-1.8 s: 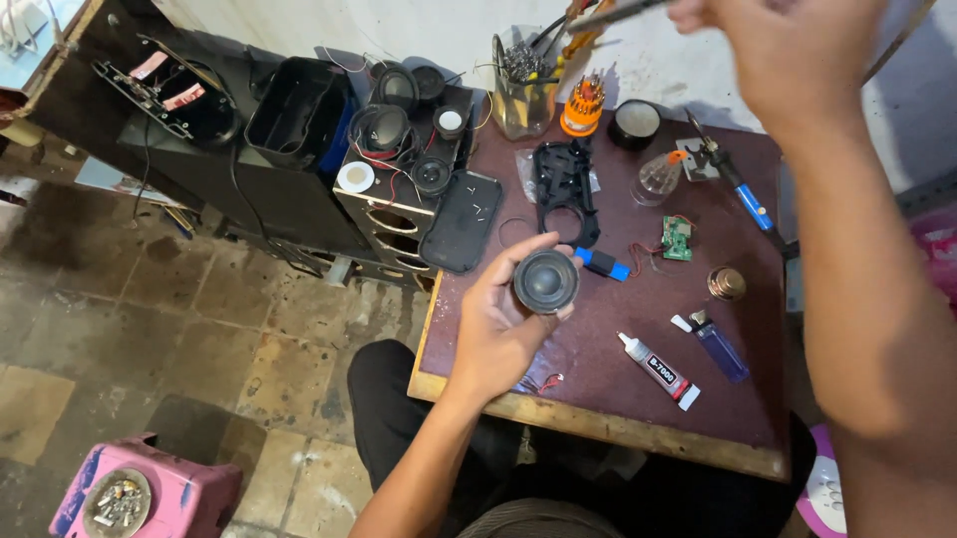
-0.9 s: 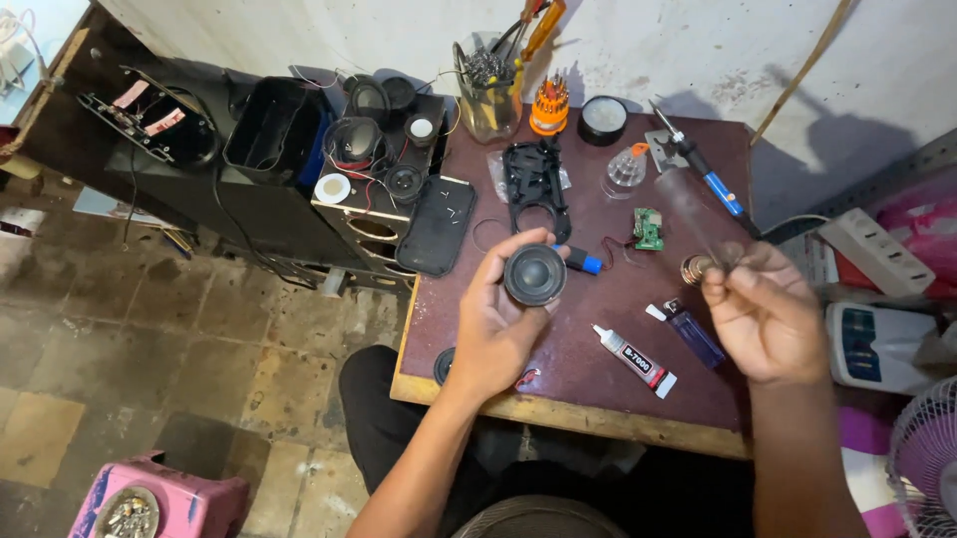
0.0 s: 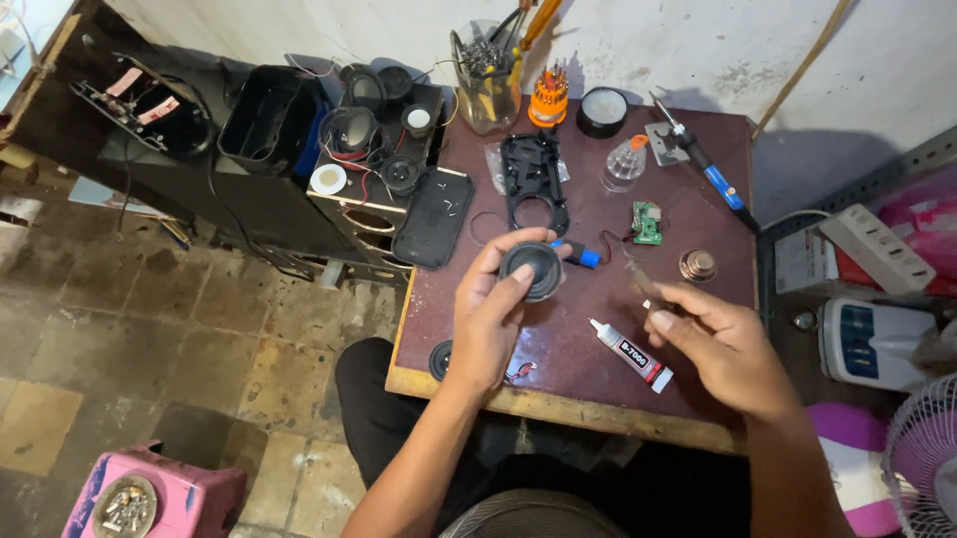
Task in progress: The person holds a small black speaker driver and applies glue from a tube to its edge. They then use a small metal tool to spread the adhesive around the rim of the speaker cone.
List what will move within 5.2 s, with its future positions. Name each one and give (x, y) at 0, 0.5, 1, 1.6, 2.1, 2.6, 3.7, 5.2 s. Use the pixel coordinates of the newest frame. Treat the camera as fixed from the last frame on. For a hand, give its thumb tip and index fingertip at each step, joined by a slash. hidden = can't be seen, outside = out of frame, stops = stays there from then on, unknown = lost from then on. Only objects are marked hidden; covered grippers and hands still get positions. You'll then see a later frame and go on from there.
small black speaker driver: (531, 271) (523, 269) (522, 268) (545, 278) (550, 279) (547, 282) (552, 285) (559, 289)
thin flat metal tool: (648, 288) (631, 295) (637, 286) (636, 314) (640, 314) (624, 314) (623, 320) (619, 322)
left hand: (531, 271)/(543, 237) (525, 266)/(536, 237) (516, 264)/(528, 229) (518, 266)/(557, 236) (524, 267)/(562, 232) (523, 272)/(562, 239) (507, 287)/(562, 236) (515, 293)/(572, 241)
right hand: (660, 321)/(644, 292) (643, 336)/(624, 289) (645, 339)/(629, 281) (638, 343)/(629, 311) (649, 323)/(630, 315) (657, 301)/(603, 303) (607, 318)/(576, 318) (616, 325)/(578, 322)

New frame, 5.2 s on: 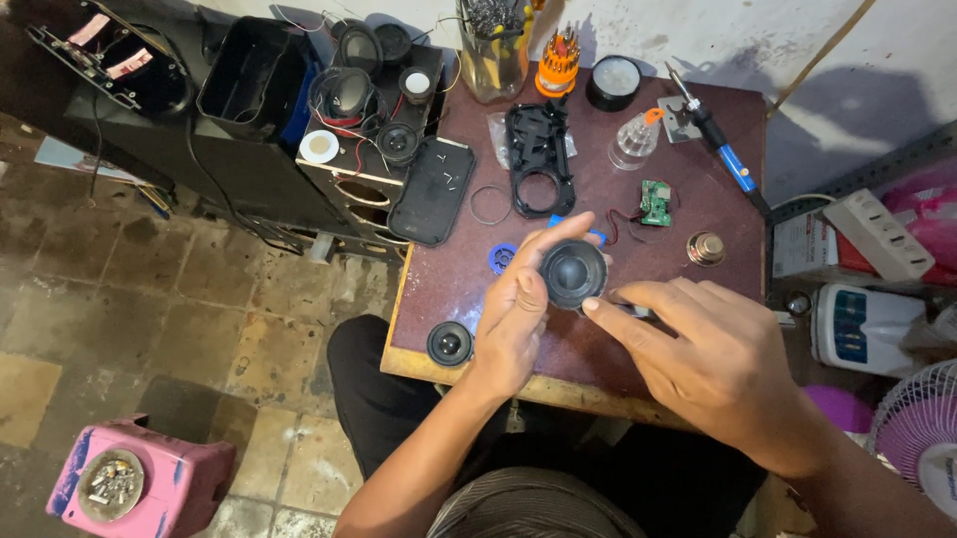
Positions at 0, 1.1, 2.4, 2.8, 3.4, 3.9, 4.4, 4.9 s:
small black speaker driver: (573, 273) (575, 269) (584, 271) (587, 269) (591, 275) stops
thin flat metal tool: (634, 309) (633, 308) (640, 309) (642, 308) (655, 311) (655, 312) (653, 311) (646, 312)
left hand: (527, 277)/(585, 221) (532, 271)/(586, 216) (543, 272)/(597, 221) (544, 271)/(597, 220) (548, 274)/(604, 226) stops
right hand: (630, 313)/(590, 308) (629, 309)/(592, 302) (642, 310)/(597, 302) (631, 306)/(600, 300) (647, 309)/(612, 310) (657, 308)/(609, 308) (649, 305)/(609, 307) (645, 316)/(604, 312)

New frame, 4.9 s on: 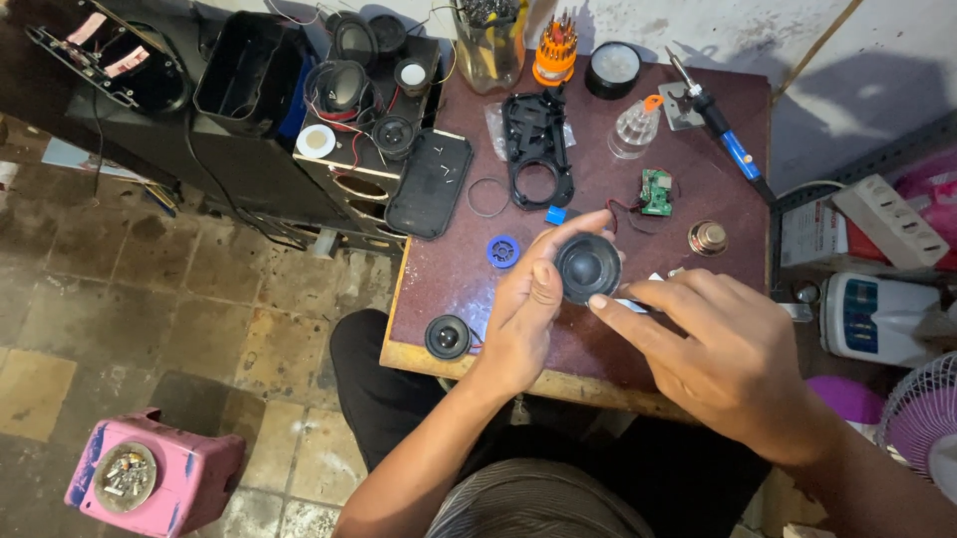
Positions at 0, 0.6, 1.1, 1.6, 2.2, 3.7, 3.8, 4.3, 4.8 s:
small black speaker driver: (588, 269) (587, 279) (577, 276) (569, 260) (565, 256) (563, 246) (564, 248) (568, 242) (593, 172)
thin flat metal tool: (640, 305) hidden hidden (645, 277) (689, 229) (719, 220) (718, 220) (703, 220) (664, 185)
left hand: (542, 268)/(603, 221) (534, 270)/(606, 231) (525, 263)/(598, 226) (516, 241)/(582, 210) (519, 243)/(577, 207) (511, 225)/(578, 200) (513, 228)/(575, 201) (515, 228)/(570, 190) (549, 165)/(592, 124)
right hand: (639, 309)/(597, 305) (655, 304)/(627, 298) (656, 313)/(639, 300) (654, 289)/(636, 254) (711, 244)/(685, 201) (729, 236)/(719, 208) (727, 237)/(718, 211) (711, 235)/(697, 207) (672, 195)/(644, 172)

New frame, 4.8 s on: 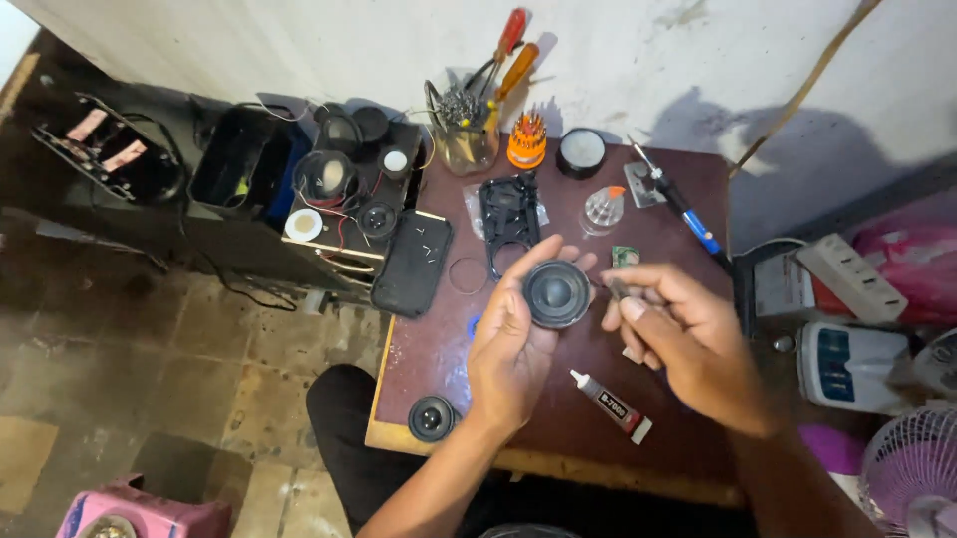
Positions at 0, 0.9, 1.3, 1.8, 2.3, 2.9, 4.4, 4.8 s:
small black speaker driver: (555, 293) (556, 371) (541, 284) (525, 288) (527, 294) (529, 304) (534, 311) (534, 312)
thin flat metal tool: (622, 294) (602, 368) (605, 284) (599, 275) (589, 284) (581, 297) (563, 302) (563, 300)
left hand: (513, 293)/(554, 244) (566, 401)/(547, 327) (548, 327)/(555, 248) (548, 322)/(542, 254) (551, 328)/(544, 265) (553, 340)/(546, 278) (536, 307)/(547, 291) (535, 308)/(549, 292)
right hand: (630, 305)/(604, 280) (603, 363)/(590, 339) (599, 266)/(585, 243) (600, 296)/(590, 252) (597, 293)/(588, 277) (583, 303)/(568, 286) (571, 307)/(562, 297) (571, 308)/(564, 302)

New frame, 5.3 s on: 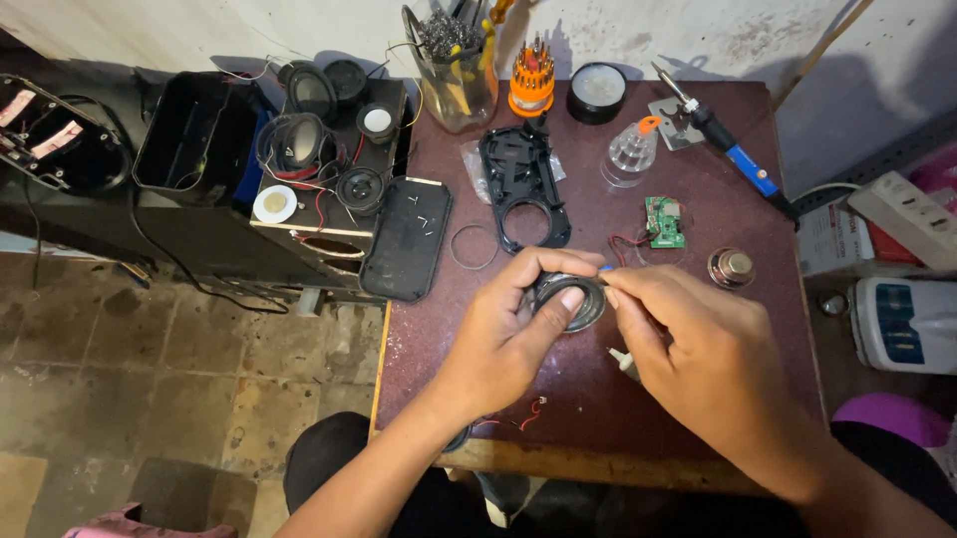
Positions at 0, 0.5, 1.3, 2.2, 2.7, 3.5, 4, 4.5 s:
left hand: (574, 294)/(590, 273) (575, 297)/(591, 276) (581, 299)/(596, 276) (582, 299)/(593, 274) (586, 305)/(599, 274) stops
right hand: (619, 293)/(609, 279) (619, 295)/(609, 282) (619, 294)/(611, 283) (622, 294)/(609, 277) (626, 292)/(612, 281) (634, 292)/(614, 286) stops

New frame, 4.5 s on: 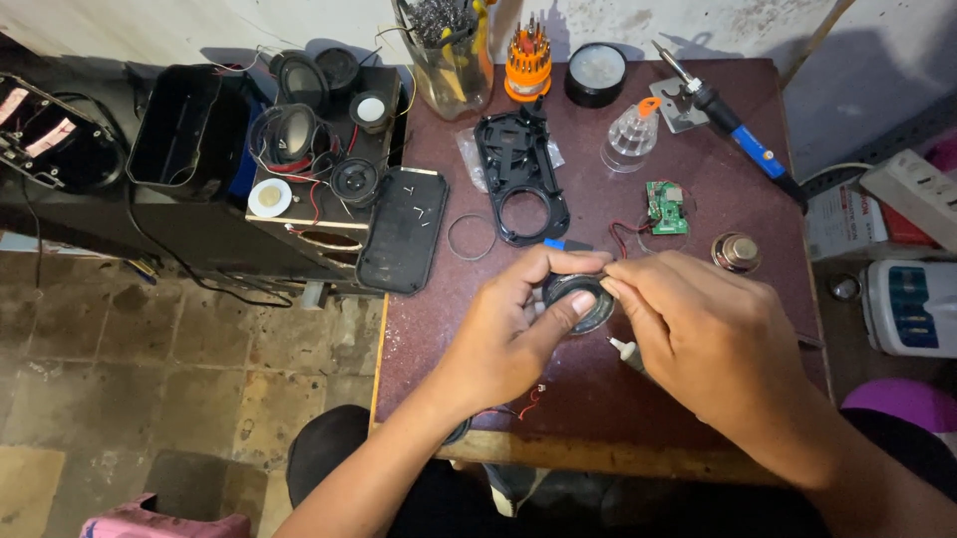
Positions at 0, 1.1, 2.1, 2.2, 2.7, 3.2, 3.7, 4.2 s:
thin flat metal tool: (609, 276) (609, 284) (606, 285) (605, 285) (609, 283) (618, 275) (668, 311) (680, 317)
right hand: (621, 279)/(615, 278) (616, 281)/(619, 285) (617, 280)/(619, 291) (614, 282)/(620, 291) (614, 284)/(614, 284) (637, 280)/(619, 267) (643, 287)/(622, 269) (647, 295)/(625, 274)

